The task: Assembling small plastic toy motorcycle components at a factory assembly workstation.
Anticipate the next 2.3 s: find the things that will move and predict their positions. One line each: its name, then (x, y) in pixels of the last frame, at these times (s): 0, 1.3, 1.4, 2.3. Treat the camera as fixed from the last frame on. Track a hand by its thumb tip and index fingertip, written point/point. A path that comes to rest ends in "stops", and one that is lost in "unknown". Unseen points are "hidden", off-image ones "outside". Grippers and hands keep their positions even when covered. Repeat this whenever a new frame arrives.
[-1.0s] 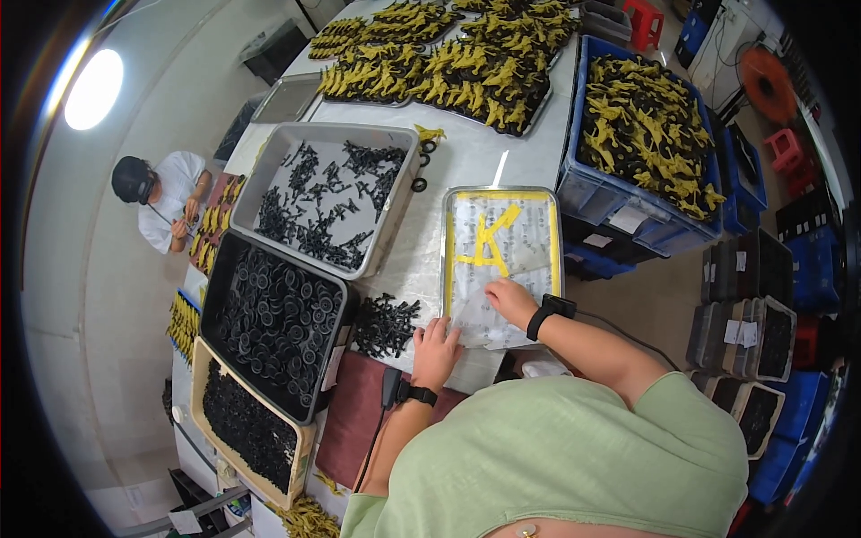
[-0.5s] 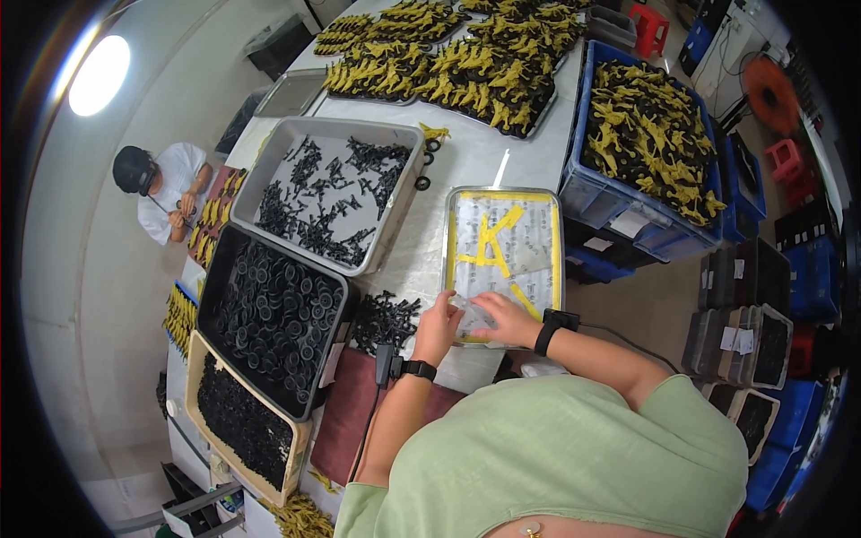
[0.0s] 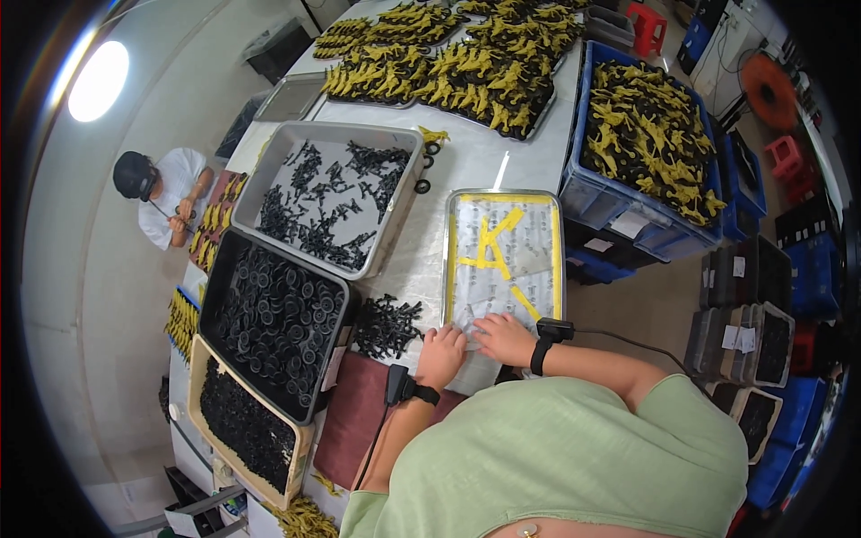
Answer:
left hand: (462, 352)/(462, 339) (472, 332)/(459, 311) (462, 329)/(448, 308) (455, 335)/(440, 305)
right hand: (479, 352)/(476, 335) (504, 293)/(501, 286) (498, 301)/(497, 292) (465, 327)/(465, 321)

